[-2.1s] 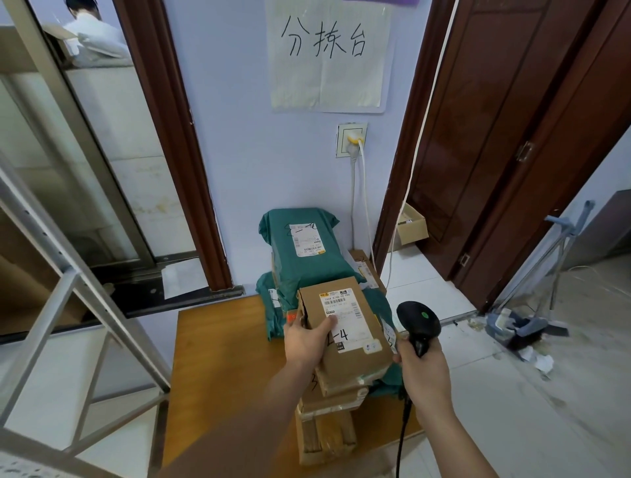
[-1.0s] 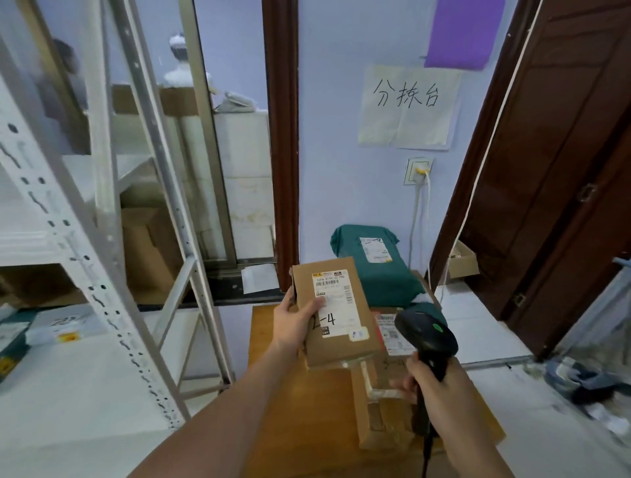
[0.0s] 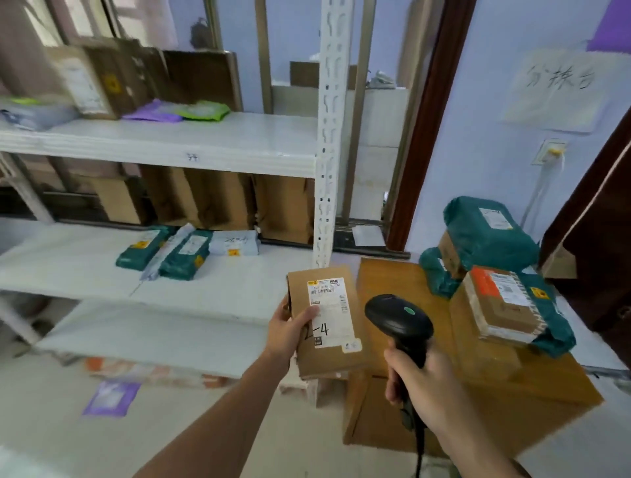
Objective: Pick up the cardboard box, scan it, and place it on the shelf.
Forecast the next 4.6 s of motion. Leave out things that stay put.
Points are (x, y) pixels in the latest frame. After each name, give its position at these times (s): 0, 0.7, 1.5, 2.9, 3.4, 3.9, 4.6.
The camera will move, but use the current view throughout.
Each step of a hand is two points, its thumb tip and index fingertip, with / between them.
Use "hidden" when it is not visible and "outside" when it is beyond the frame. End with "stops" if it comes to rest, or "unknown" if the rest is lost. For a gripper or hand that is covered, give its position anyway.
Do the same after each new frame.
brown cardboard box marked 2-4: (326, 320) outside outside (71, 214) (84, 216) (85, 203) hidden
black handheld barcode scanner: (402, 328) (92, 290) (32, 221) (75, 207) (82, 210) (68, 193) (47, 253)
left hand: (319, 311)/(308, 297) (42, 304)/(31, 295) (0, 246)/outside (98, 224)/(100, 224) (110, 217)/(108, 218) (129, 207)/(141, 201) (185, 265)/(215, 253)
right hand: (384, 352)/(389, 365) (76, 320)/(81, 324) (24, 238)/(25, 240) (69, 217)/(67, 212) (74, 219)/(73, 217) (58, 203)/(57, 201) (40, 266)/(38, 264)

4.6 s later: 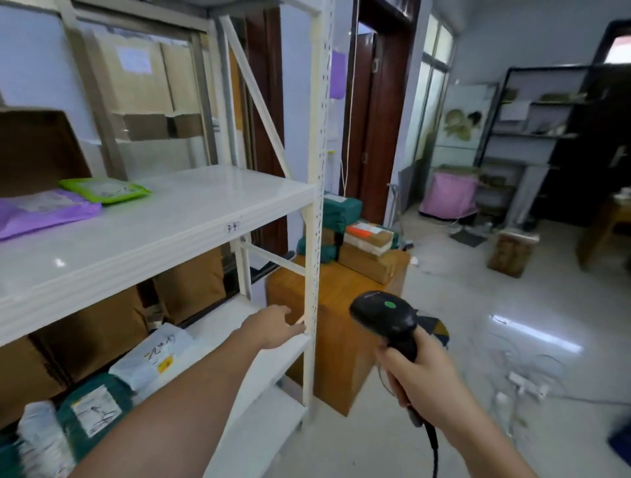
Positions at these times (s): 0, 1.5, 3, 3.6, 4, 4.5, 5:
orange and brown cardboard box marked 3-4: (369, 238) (369, 238) (373, 234) (379, 215) (383, 213) stops
black handheld barcode scanner: (386, 322) (431, 206) (413, 202) (411, 189) (413, 188) (417, 190) (419, 190)
left hand: (310, 324)/(290, 309) (382, 227)/(368, 234) (379, 228)/(365, 246) (391, 213)/(363, 220) (394, 213)/(366, 216) (399, 214)/(365, 221) (401, 214)/(365, 220)
right hand: (378, 348)/(379, 346) (430, 215)/(430, 215) (415, 208)/(416, 208) (410, 196)/(412, 197) (413, 196)/(416, 197) (418, 199)/(421, 201) (420, 198)/(423, 202)

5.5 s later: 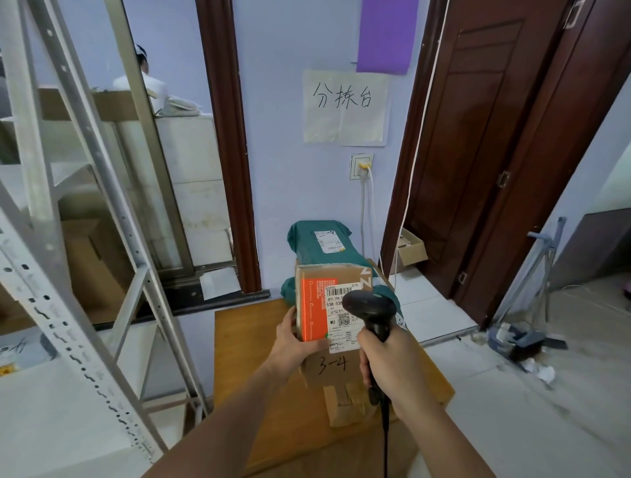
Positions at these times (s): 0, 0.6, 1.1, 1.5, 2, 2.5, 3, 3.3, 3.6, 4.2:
orange and brown cardboard box marked 3-4: (335, 322) (322, 329) (259, 361) outside outside hidden hidden hidden hidden hidden
black handheld barcode scanner: (372, 314) (361, 321) (295, 352) (189, 455) outside outside hidden hidden hidden hidden
left hand: (336, 346)/(296, 306) (325, 351)/(288, 313) (263, 381)/(236, 354) outside outside outside unknown
right hand: (359, 335)/(361, 351) (346, 345)/(345, 354) (283, 385)/(291, 395) outside outside outside unknown

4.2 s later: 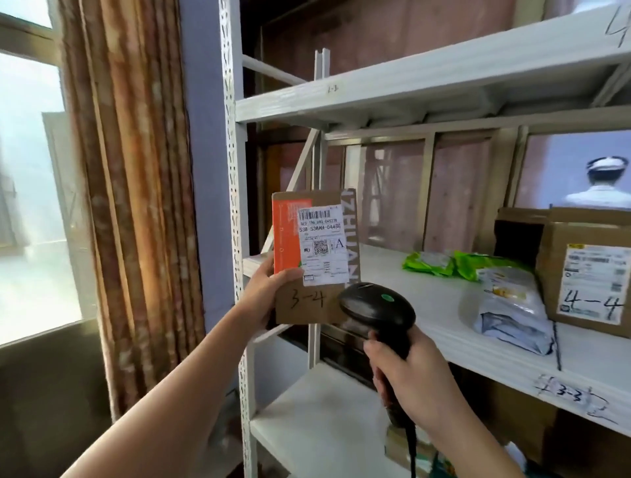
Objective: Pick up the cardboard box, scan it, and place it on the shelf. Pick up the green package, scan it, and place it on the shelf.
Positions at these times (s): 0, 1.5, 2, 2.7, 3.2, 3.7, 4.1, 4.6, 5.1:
orange and brown cardboard box marked 3-4: (315, 257) (366, 222) (370, 220) (371, 218) (367, 220) (367, 220) hidden hidden hidden
black handheld barcode scanner: (381, 316) (363, 252) (364, 248) (354, 245) (340, 251) (346, 349) hidden hidden hidden
left hand: (308, 275)/(298, 258) (365, 242)/(360, 210) (369, 238)/(368, 214) (375, 235)/(356, 218) (351, 263)/(343, 268) (405, 307)/(405, 286) outside unknown
right hand: (366, 343)/(369, 346) (355, 267)/(355, 265) (357, 262)/(358, 262) (348, 259)/(347, 257) (332, 266)/(331, 266) (326, 378)/(326, 380) unknown

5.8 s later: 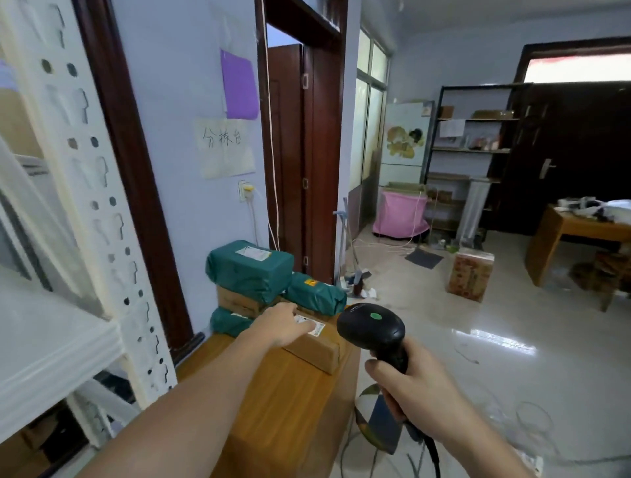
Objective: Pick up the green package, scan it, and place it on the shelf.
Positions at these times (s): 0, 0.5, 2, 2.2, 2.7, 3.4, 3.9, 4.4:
large green plastic package: (250, 268) (250, 268) (257, 262) (256, 262) (253, 264) (258, 261) (263, 267) (262, 261)
black handheld barcode scanner: (374, 335) (340, 257) (308, 246) (310, 246) (311, 246) (313, 251) (304, 240) (291, 232)
left hand: (317, 321)/(296, 302) (305, 270)/(289, 268) (266, 255)/(249, 282) (265, 255)/(250, 281) (257, 263)/(254, 278) (244, 254)/(235, 265) (236, 251)/(221, 260) (255, 263)/(239, 290)
right hand: (366, 362)/(366, 351) (339, 273)/(337, 268) (307, 256)/(306, 250) (308, 256)/(307, 251) (309, 257)/(310, 253) (310, 262)/(309, 254) (304, 250)/(302, 245) (292, 241)/(293, 240)

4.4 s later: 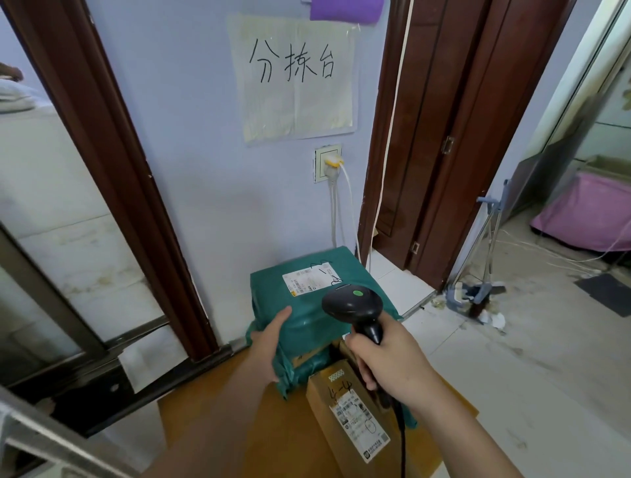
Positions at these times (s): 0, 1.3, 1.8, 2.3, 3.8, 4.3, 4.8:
large green plastic package: (315, 298) (307, 312) (308, 310) (305, 312) (315, 314) (316, 321) (315, 323)
black handheld barcode scanner: (355, 311) (398, 320) (378, 317) (387, 325) (360, 314) (361, 317) (350, 321)
left hand: (295, 308)/(270, 330) (269, 269)/(262, 275) (295, 295)/(263, 322) (312, 310)/(287, 335) (284, 327)/(284, 317) (285, 332)/(284, 320) (283, 333)/(285, 320)
right hand: (348, 337)/(352, 335) (389, 344)/(392, 338) (372, 343)/(375, 342) (377, 351)/(381, 350) (350, 342)/(354, 345) (351, 346)/(353, 351) (339, 349)/(342, 359)

